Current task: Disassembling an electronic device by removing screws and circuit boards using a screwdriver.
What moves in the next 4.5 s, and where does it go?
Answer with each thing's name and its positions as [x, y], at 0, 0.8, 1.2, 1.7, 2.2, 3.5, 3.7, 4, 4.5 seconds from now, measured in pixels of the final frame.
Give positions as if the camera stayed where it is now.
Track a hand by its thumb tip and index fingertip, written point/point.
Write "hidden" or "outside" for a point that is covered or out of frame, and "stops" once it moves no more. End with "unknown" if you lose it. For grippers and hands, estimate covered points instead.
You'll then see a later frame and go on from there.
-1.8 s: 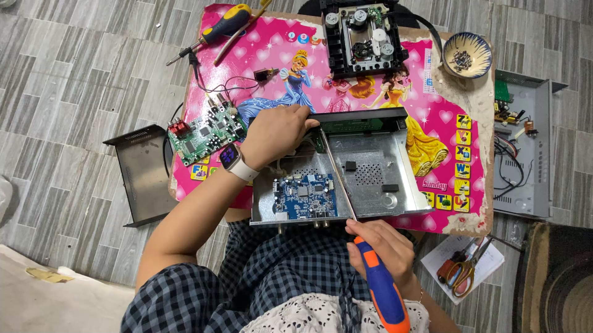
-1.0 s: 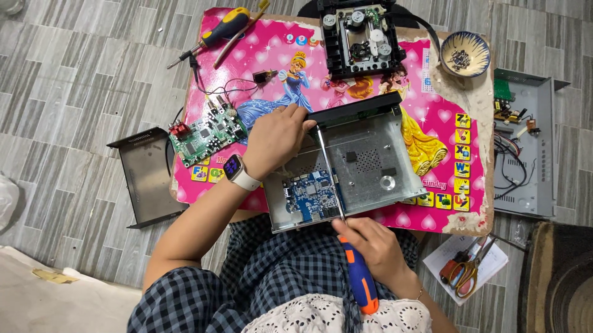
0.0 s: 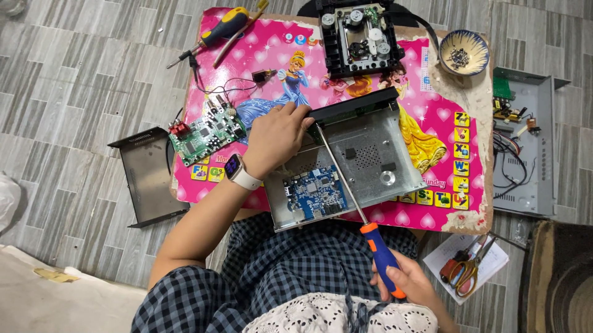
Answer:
long screwdriver with blue and orange handle: [368, 227] [381, 213] [382, 213] [379, 215] [375, 215] [375, 217] [378, 217] stops
right hand: [388, 267]/[373, 266] [388, 251]/[421, 234] [409, 257]/[420, 236] [393, 260]/[423, 248] [389, 254]/[407, 253] [389, 263]/[419, 247] [390, 259]/[418, 255] [398, 266]/[427, 242] [398, 274]/[431, 250]

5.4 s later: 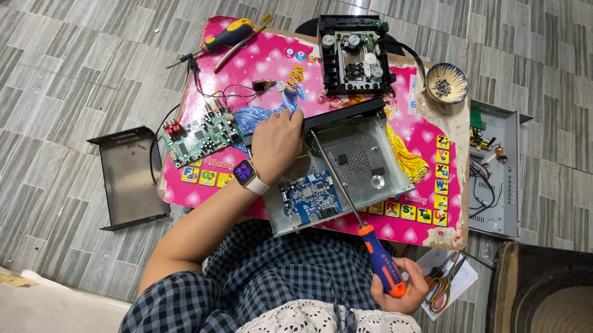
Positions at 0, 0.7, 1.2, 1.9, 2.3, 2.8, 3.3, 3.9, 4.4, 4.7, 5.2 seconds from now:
right hand: [378, 275]/[413, 262] [375, 271]/[407, 269] [376, 276]/[397, 261] [372, 275]/[392, 254] stops

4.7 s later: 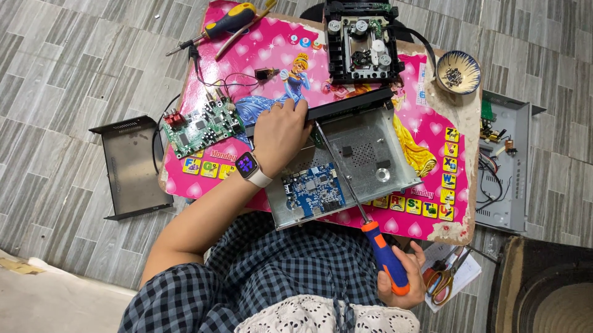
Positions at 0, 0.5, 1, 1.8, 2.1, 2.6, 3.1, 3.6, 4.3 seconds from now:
right hand: [382, 271]/[396, 249] [382, 270]/[397, 249] [382, 272]/[397, 250] [381, 273]/[396, 250] [382, 274]/[396, 251] [382, 273]/[397, 250] [383, 273]/[397, 250] [382, 273]/[397, 251] [367, 270]/[378, 260]

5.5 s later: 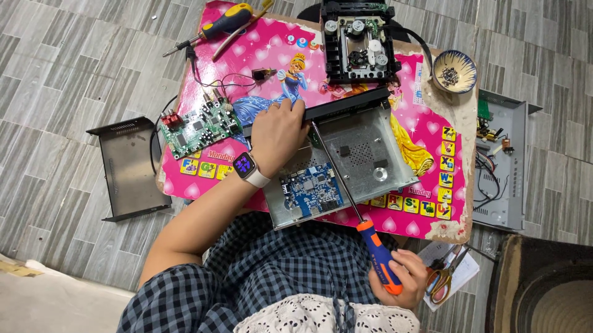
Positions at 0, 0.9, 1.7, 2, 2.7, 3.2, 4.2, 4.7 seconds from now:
long screwdriver with blue and orange handle: [363, 225] [365, 226] [365, 223] [364, 223] [366, 223] [367, 226] [467, 218] [476, 188]
right hand: [373, 266]/[395, 265] [375, 270]/[393, 252] [374, 266]/[392, 249] [372, 262]/[392, 257] [377, 265]/[408, 260] [377, 266]/[397, 251] [488, 262]/[488, 246] [487, 223]/[492, 215]

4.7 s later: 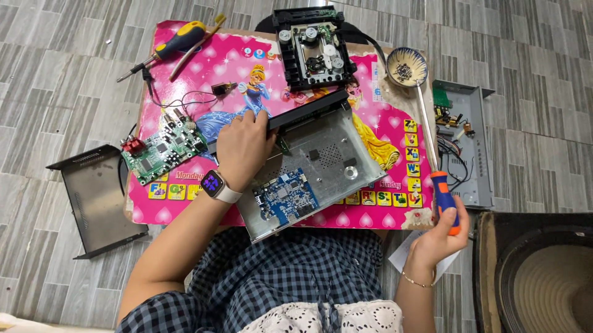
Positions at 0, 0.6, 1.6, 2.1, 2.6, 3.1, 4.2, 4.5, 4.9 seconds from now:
long screwdriver with blue and orange handle: [438, 174] [433, 184] [427, 158] [444, 188] [440, 199] [463, 201] [395, 200] stops
tiny metal screw: hidden hidden hidden [399, 81] [390, 90] [403, 58] hidden hidden hidden
left hand: [273, 137]/[260, 123] [269, 129]/[257, 122] [270, 138]/[256, 125] [334, 107]/[328, 78] [393, 88]/[391, 87] [397, 59]/[396, 60] [284, 169]/[281, 142] [284, 158]/[272, 136] [287, 159]/[278, 139]
right hand: [452, 205]/[456, 197] [444, 219]/[451, 208] [419, 189]/[441, 182] [465, 230]/[472, 214] [466, 243]/[468, 223] [486, 243]/[489, 229] [440, 234]/[439, 216] [438, 235]/[438, 218] [432, 233]/[435, 218]

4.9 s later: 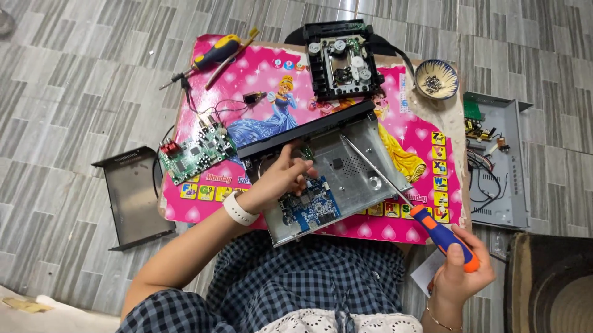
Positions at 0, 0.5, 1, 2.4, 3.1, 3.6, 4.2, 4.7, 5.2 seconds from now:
long narrow green and brown circuit board: [329, 132] [329, 141] [331, 138] outside outside outside [189, 142] [195, 146] [195, 144]
left hand: [308, 163]/[301, 145] [321, 174]/[319, 144] [316, 143]/[316, 141] [50, 227]/[63, 205] [107, 189]/[110, 167] outside [162, 153]/[157, 154] [170, 155]/[169, 149] [163, 173]/[158, 162]
right hand: [456, 246]/[460, 230] [450, 244]/[455, 228] [450, 243]/[453, 228] [455, 230]/[449, 224] [453, 234]/[447, 226] [455, 237]/[450, 228] stops

